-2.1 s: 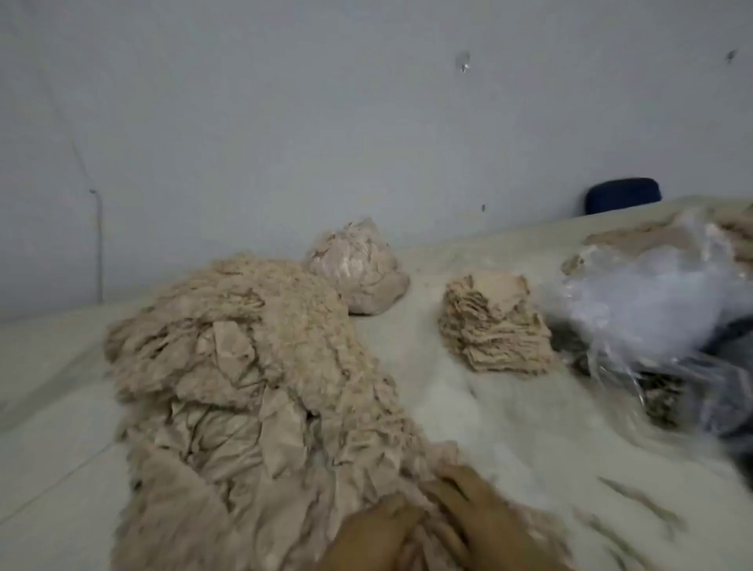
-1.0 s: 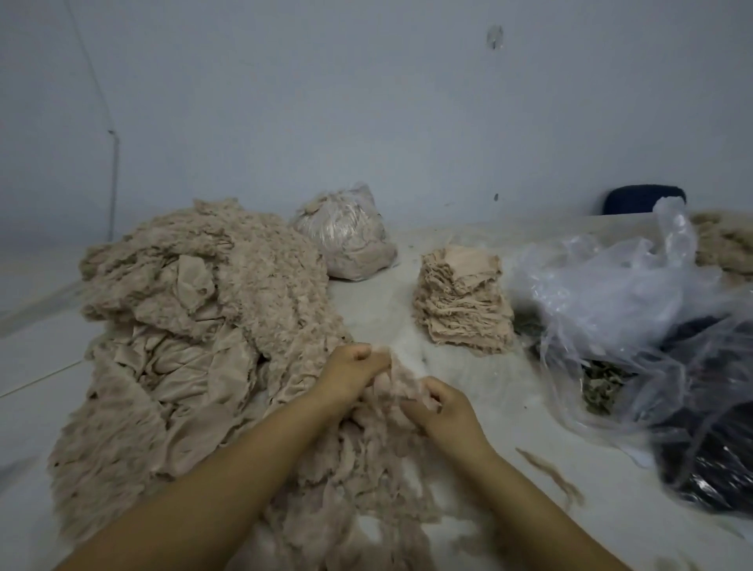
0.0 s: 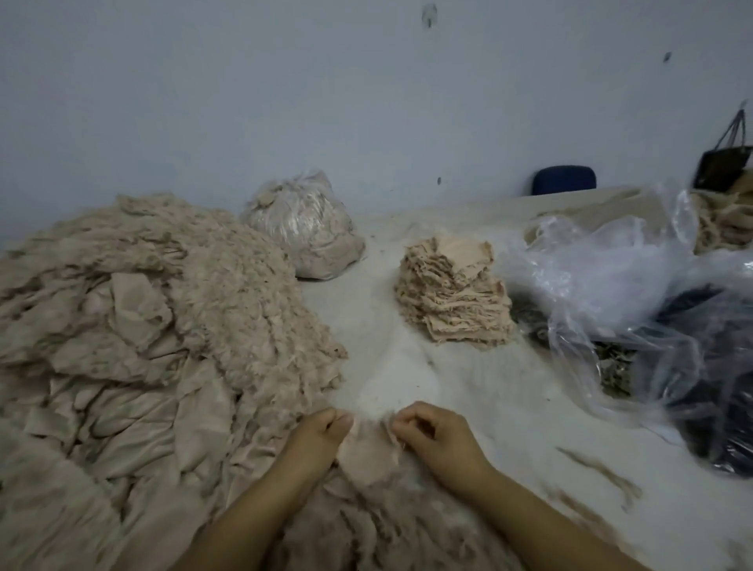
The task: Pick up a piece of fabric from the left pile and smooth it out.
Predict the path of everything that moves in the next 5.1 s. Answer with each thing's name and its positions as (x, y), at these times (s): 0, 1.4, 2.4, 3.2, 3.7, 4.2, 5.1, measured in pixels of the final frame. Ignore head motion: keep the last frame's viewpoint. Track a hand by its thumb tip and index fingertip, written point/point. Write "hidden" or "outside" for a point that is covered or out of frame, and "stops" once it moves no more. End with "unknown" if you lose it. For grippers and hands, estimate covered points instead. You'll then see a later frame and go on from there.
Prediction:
beige fabric piece: (369, 452) (429, 394) (429, 394) (429, 394) (429, 394) (429, 394) hidden
beige fabric piece: hidden hidden (409, 419) (384, 426) (413, 426) (411, 435) (429, 441)
ragged beige fabric offcut strips: (394, 530) outside (434, 527) stops
left hand: (351, 414)/(344, 438) (349, 506)/(352, 471) (393, 408)/(385, 410) (399, 403)/(421, 418) (398, 409)/(411, 409) (394, 402)/(409, 409) (451, 408)/(414, 351)
right hand: (393, 428)/(392, 437) (402, 492)/(398, 463) (418, 388)/(423, 408) (388, 463)/(389, 460) (417, 394)/(423, 400) (470, 359)/(464, 390) (415, 383)/(416, 404)

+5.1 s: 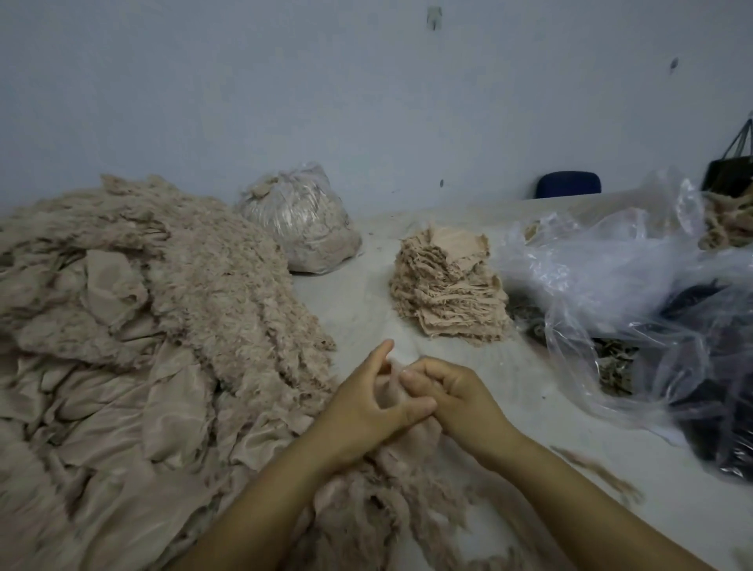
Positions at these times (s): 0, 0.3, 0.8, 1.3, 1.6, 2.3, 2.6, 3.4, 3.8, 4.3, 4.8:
beige fabric piece: (412, 433) (411, 413) (395, 388) (424, 426) (411, 397) (391, 386) (382, 373) (414, 384) (414, 384) (414, 384) hidden
beige fabric piece: hidden hidden hidden hidden hidden hidden hidden hidden (369, 456) (400, 419) (397, 389)
ragged beige fabric offcut strips: (394, 512) (394, 512) (394, 512) (394, 512) (394, 512) (394, 512) (394, 512) (395, 515) (386, 552) (394, 509) (394, 509)
left hand: (435, 397)/(401, 339) (424, 364)/(427, 387) (373, 327)/(386, 343) (435, 365)/(430, 377) (394, 337)/(392, 365) (389, 321)/(387, 347) (347, 302)/(355, 324) (371, 447)/(378, 413) (359, 413)/(341, 445) (388, 373)/(398, 393) (368, 323)/(371, 345)
right hand: (398, 370)/(398, 392) (438, 340)/(442, 362) (460, 344)/(438, 390) (424, 372)/(414, 396) (407, 402)/(421, 422) (413, 395)/(409, 362) (418, 420)/(436, 448) (390, 445)/(384, 428) (398, 463)/(407, 450) (399, 378)/(387, 403) (417, 378)/(408, 395)

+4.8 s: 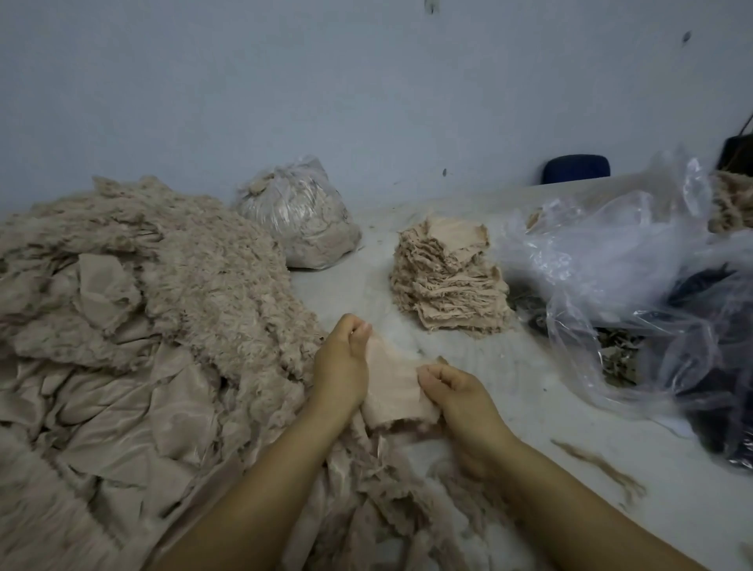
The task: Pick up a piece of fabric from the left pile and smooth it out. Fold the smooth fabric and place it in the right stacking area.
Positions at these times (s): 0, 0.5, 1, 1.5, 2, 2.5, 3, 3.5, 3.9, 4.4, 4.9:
beige fabric piece: (394, 386) (405, 384) (400, 377) (408, 379) stops
ragged beige fabric offcut strips: (394, 500) (394, 500) (394, 500) (389, 547) outside outside outside outside outside outside outside
left hand: (363, 319)/(366, 343) (387, 359)/(358, 342) (367, 398)/(370, 364) (348, 457)/(363, 453) (364, 514)/(363, 431) (370, 540)/(387, 491) outside (382, 511)/(376, 527) (369, 506)/(369, 535) (353, 461)/(356, 472) (385, 542)/(383, 551)
right hand: (414, 374)/(405, 392) (428, 351)/(427, 359) (387, 400)/(381, 375) (358, 454)/(366, 436) (412, 435)/(416, 437) (368, 520)/(373, 497) (390, 451)/(394, 463) (402, 425)/(410, 429) (385, 516)/(377, 481) (372, 503)/(380, 499) (407, 440)/(429, 480)

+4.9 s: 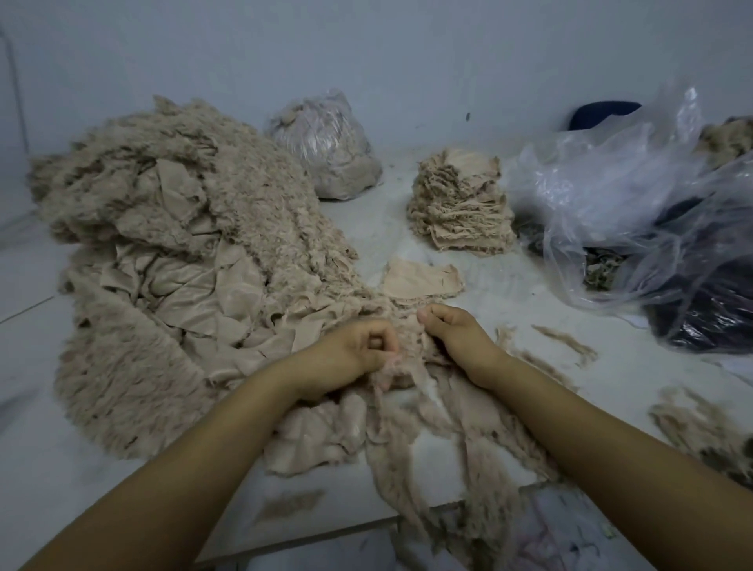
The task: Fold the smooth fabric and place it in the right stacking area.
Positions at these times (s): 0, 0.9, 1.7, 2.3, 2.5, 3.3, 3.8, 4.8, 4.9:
beige fabric piece: hidden (391, 291) (402, 278) (414, 278) (414, 288) (421, 252) (433, 246) stops
ragged beige fabric offcut strips: (447, 436) (405, 357) (405, 357) (405, 357) (405, 357) (405, 357) (401, 392) (403, 363) (403, 363)
left hand: (396, 363)/(395, 362) (374, 274)/(384, 283) (391, 243)/(395, 263) (402, 246)/(407, 269) (394, 236)/(415, 271) (396, 243)/(379, 241) (380, 326)/(376, 329) (387, 248)/(424, 276) (406, 267)/(420, 290)
right hand: (416, 310)/(430, 333) (393, 291)/(393, 299) (404, 260)/(408, 270) (404, 242)/(395, 265) (390, 264)/(391, 274) (450, 237)/(451, 244) (410, 374)/(394, 337) (421, 279)/(421, 286) (410, 295)/(418, 291)

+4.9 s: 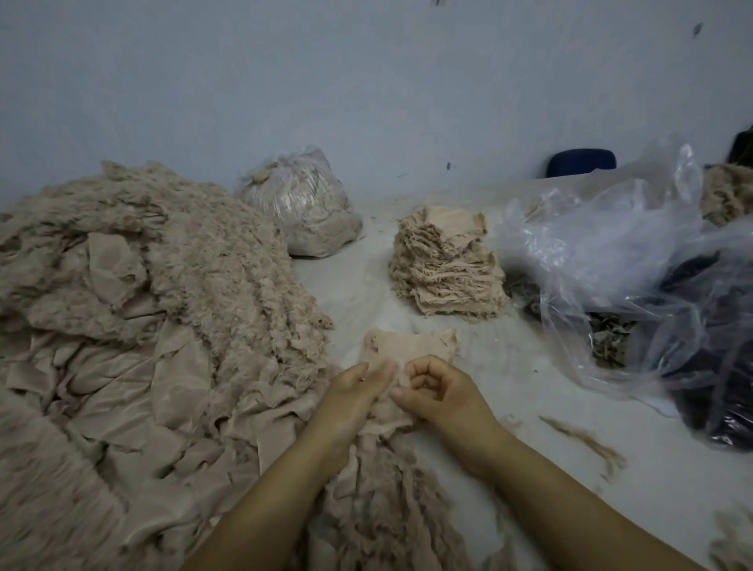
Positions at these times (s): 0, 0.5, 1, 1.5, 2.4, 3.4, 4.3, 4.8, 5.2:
beige fabric piece: (387, 406) (401, 379) (415, 340) (420, 354) (398, 345) (399, 345) (399, 345) (399, 345) hidden
beige fabric piece: hidden hidden hidden hidden hidden (352, 433) (383, 416) (419, 369) (388, 369)
left hand: (385, 352)/(403, 379) (381, 337)/(382, 365) (385, 319)/(380, 333) (389, 345)/(382, 355) (350, 344)/(355, 353) (335, 378)/(330, 398) (370, 366)/(373, 382) (393, 430)/(390, 403) (381, 343)/(382, 347)
right hand: (391, 389)/(400, 382) (425, 359)/(412, 369) (461, 323)/(458, 318) (456, 341)/(459, 341) (433, 313)/(417, 309) (387, 400)/(392, 423) (388, 350)/(368, 391) (437, 350)/(424, 343) (390, 346)/(396, 356)

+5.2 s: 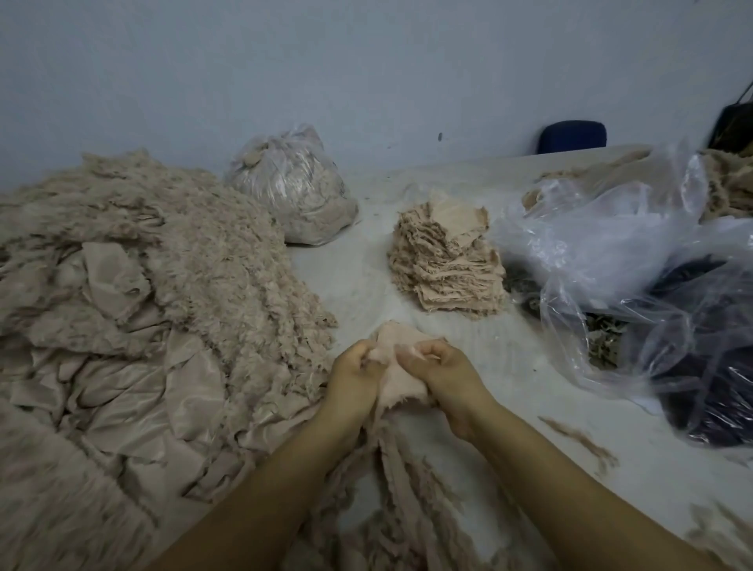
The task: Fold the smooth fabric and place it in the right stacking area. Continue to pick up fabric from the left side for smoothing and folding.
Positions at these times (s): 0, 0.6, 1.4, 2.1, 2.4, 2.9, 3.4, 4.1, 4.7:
beige fabric piece: (400, 377) (401, 344) (408, 348) stops
beige fabric piece: hidden hidden hidden hidden hidden hidden hidden (391, 463) (347, 411)
ragged beige fabric offcut strips: (406, 506) (406, 506) outside (468, 559) outside (485, 532) outside outside outside
left hand: (392, 351)/(393, 354) (382, 315)/(382, 322) (331, 447)/(351, 434) (311, 408)/(330, 395) (334, 392)/(341, 403) (319, 543)/(325, 533) (350, 486)/(337, 497) (355, 399)/(356, 408) (316, 340)/(326, 334)
right hand: (401, 354)/(407, 364) (429, 326)/(435, 325) (420, 531)/(453, 517) (455, 472)/(430, 470) (371, 490)/(379, 459) (463, 422)/(450, 409) (456, 497)/(451, 495) (375, 408)/(384, 407) (379, 468)/(397, 468)

